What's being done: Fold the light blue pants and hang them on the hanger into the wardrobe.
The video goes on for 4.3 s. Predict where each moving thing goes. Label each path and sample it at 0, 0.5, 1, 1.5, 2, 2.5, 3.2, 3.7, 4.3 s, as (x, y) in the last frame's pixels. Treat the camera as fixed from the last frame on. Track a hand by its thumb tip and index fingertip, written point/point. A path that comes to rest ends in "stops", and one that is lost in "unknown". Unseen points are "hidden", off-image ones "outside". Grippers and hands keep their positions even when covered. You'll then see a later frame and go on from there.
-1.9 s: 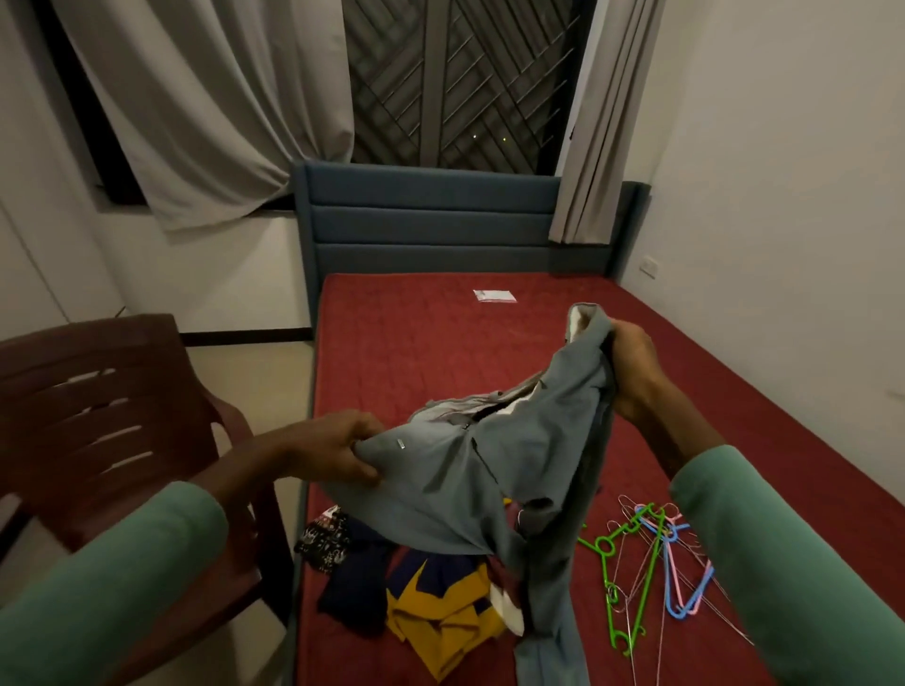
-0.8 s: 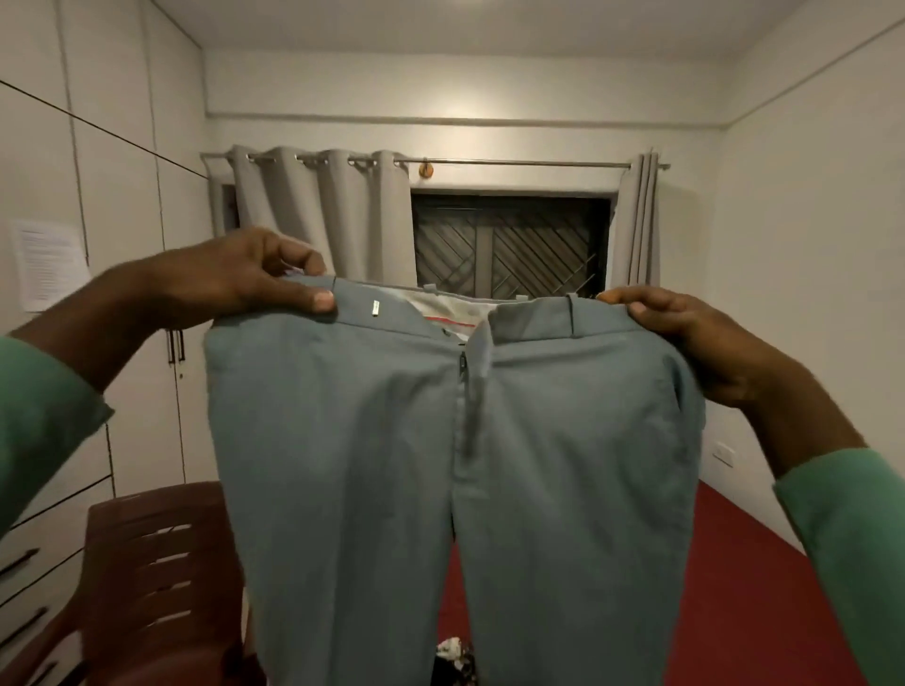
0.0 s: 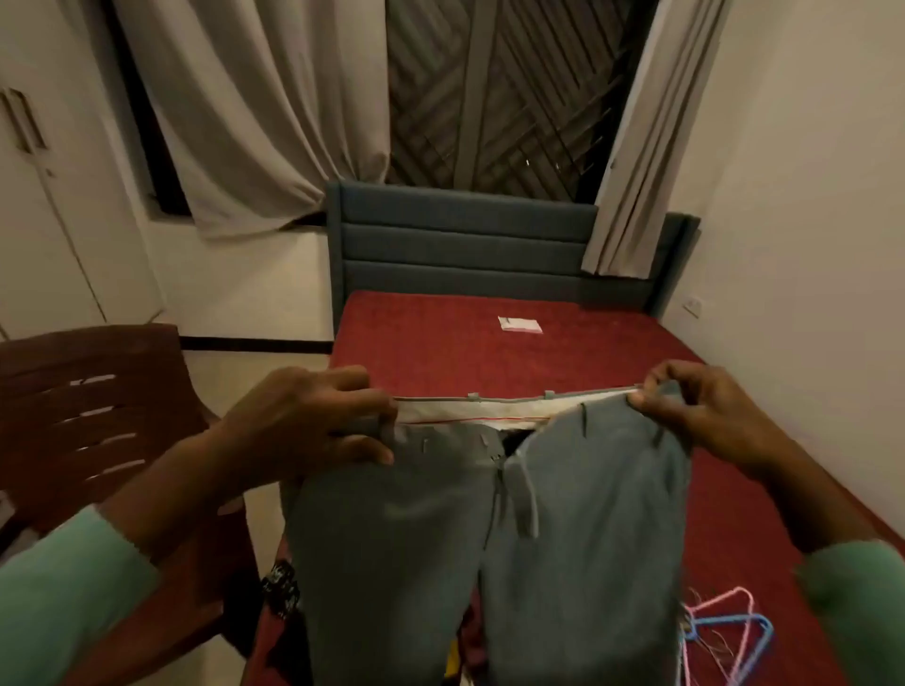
light blue pants: (488, 537) (430, 547) (437, 551) (449, 574) (495, 636) (516, 654) (517, 662) (508, 647) (462, 666)
left hand: (390, 461)/(381, 430) (375, 459)/(366, 446) (376, 445)/(372, 461) (414, 488)/(411, 483) (491, 531)/(485, 514) (508, 556)/(513, 534) (517, 561)/(521, 507) (495, 512)/(528, 473) (441, 483)/(441, 484)
right hand: (625, 403)/(640, 408) (575, 436)/(585, 448) (524, 462)/(531, 481) (472, 504)/(480, 498) (499, 542)/(498, 535) (516, 560)/(514, 538) (567, 513)/(555, 499) (615, 491)/(612, 472) (540, 546)/(527, 517)

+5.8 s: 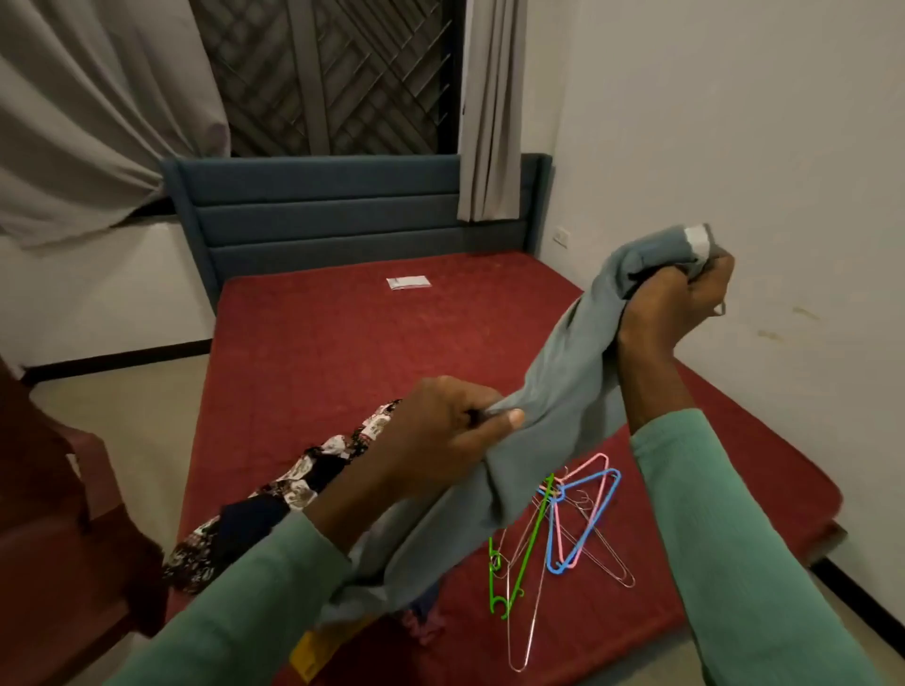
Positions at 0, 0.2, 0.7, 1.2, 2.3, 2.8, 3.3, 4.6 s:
light blue pants: (530, 438) (670, 464) (413, 490) (324, 505) (345, 565) (359, 575) (355, 578) (364, 585)
left hand: (532, 413)/(482, 442) (629, 414)/(586, 463) (342, 507)/(358, 516) (248, 513)/(258, 540) (391, 662)/(386, 653) (377, 659)/(381, 650) (392, 637)/(401, 630) (384, 652)/(377, 663)
right hand: (675, 280)/(691, 252) (707, 239)/(719, 209) (412, 373)/(390, 326) (277, 415)/(246, 403) (467, 645)/(465, 633) (460, 673)/(459, 674) (478, 659)/(483, 639) (444, 667)/(457, 627)

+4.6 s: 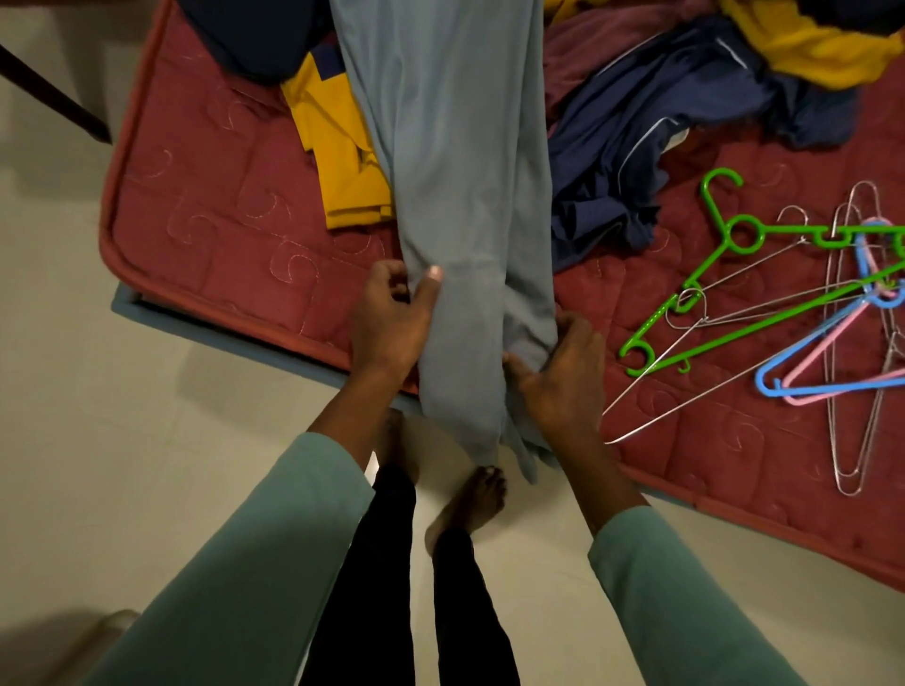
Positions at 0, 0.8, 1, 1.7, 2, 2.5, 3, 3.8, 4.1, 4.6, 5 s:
light blue pants: (467, 156) (475, 197) (479, 195) (466, 183) (466, 172) (469, 181) (474, 198) (444, 83) (448, 65) (448, 70) (445, 64)
left hand: (439, 275)/(423, 279) (518, 409)/(519, 369) (490, 336)/(530, 341) (499, 322)/(493, 322) (504, 326)/(489, 308) (484, 332)/(479, 317) (472, 425)/(454, 413) (382, 125)/(380, 129) (414, 108)/(419, 108) (399, 122)/(397, 124) (404, 120)/(404, 128)
right hand: (507, 354)/(558, 327) (567, 333)/(533, 335) (528, 354)/(533, 349) (523, 313)/(523, 324) (525, 269)/(515, 289) (544, 297)/(532, 310) (562, 386)/(564, 389) (513, 119)/(526, 115) (513, 118)/(516, 132) (519, 106)/(520, 148) (503, 81)/(494, 117)

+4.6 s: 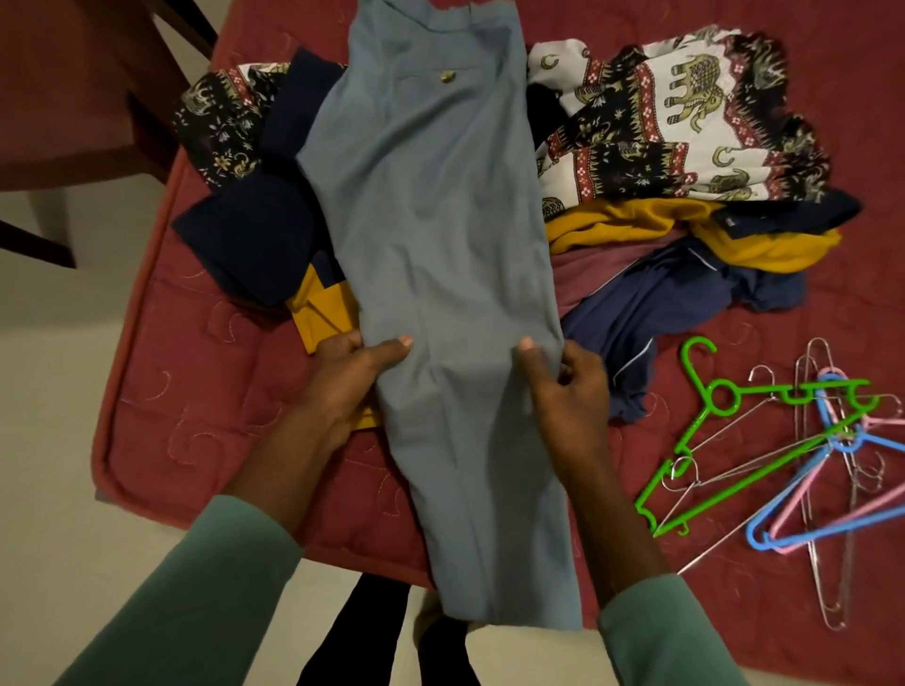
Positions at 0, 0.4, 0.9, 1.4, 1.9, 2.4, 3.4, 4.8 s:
light blue pants: (452, 297) (451, 300) (485, 335) hidden hidden hidden (362, 471) (435, 478)
left hand: (407, 341)/(402, 333) (413, 347)/(412, 343) (327, 224)/(395, 209) unknown
right hand: (524, 342)/(526, 370) (512, 333)/(502, 352) (638, 279)/(577, 247) unknown

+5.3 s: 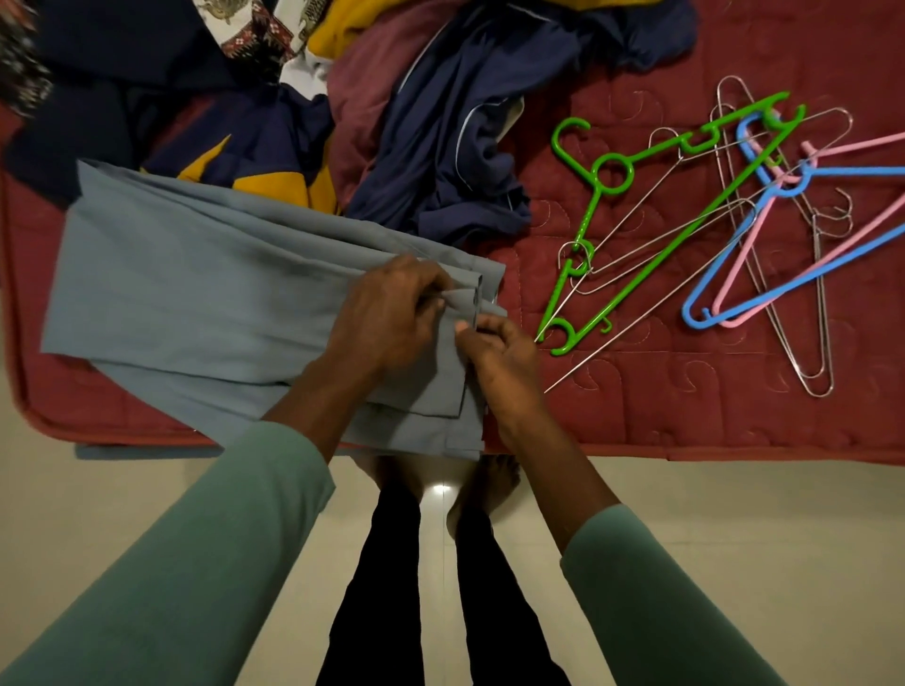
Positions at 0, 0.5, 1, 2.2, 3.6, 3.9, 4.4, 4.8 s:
light blue pants: (269, 311) (277, 311) (293, 315) (173, 310) (208, 324) (281, 322) (379, 340) (362, 354)
silver wire hanger: (643, 269) (643, 269) (640, 271) (343, 217) (237, 302) (237, 302) (300, 310) (284, 284)
left hand: (438, 297)/(444, 281) (453, 299)/(460, 280) (490, 325)/(486, 300) (254, 275)/(249, 242) (162, 307)/(165, 279) (222, 335)/(198, 330) (224, 372)/(236, 375) (168, 352)/(184, 356)
right hand: (459, 327)/(465, 323) (451, 366)/(453, 357) (597, 317)/(625, 322) (340, 248)/(324, 237) (141, 219)/(160, 258) (334, 267)/(323, 282) (499, 305)/(484, 313) (494, 338)/(491, 339)

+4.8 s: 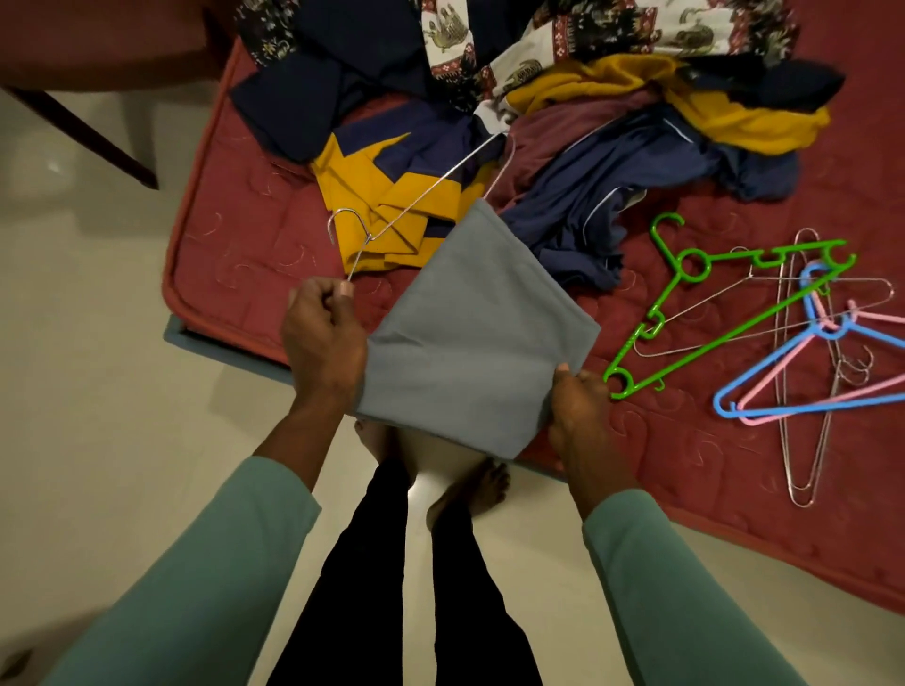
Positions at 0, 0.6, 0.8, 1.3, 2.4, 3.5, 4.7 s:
right hand: (562, 365)/(558, 365) outside unknown

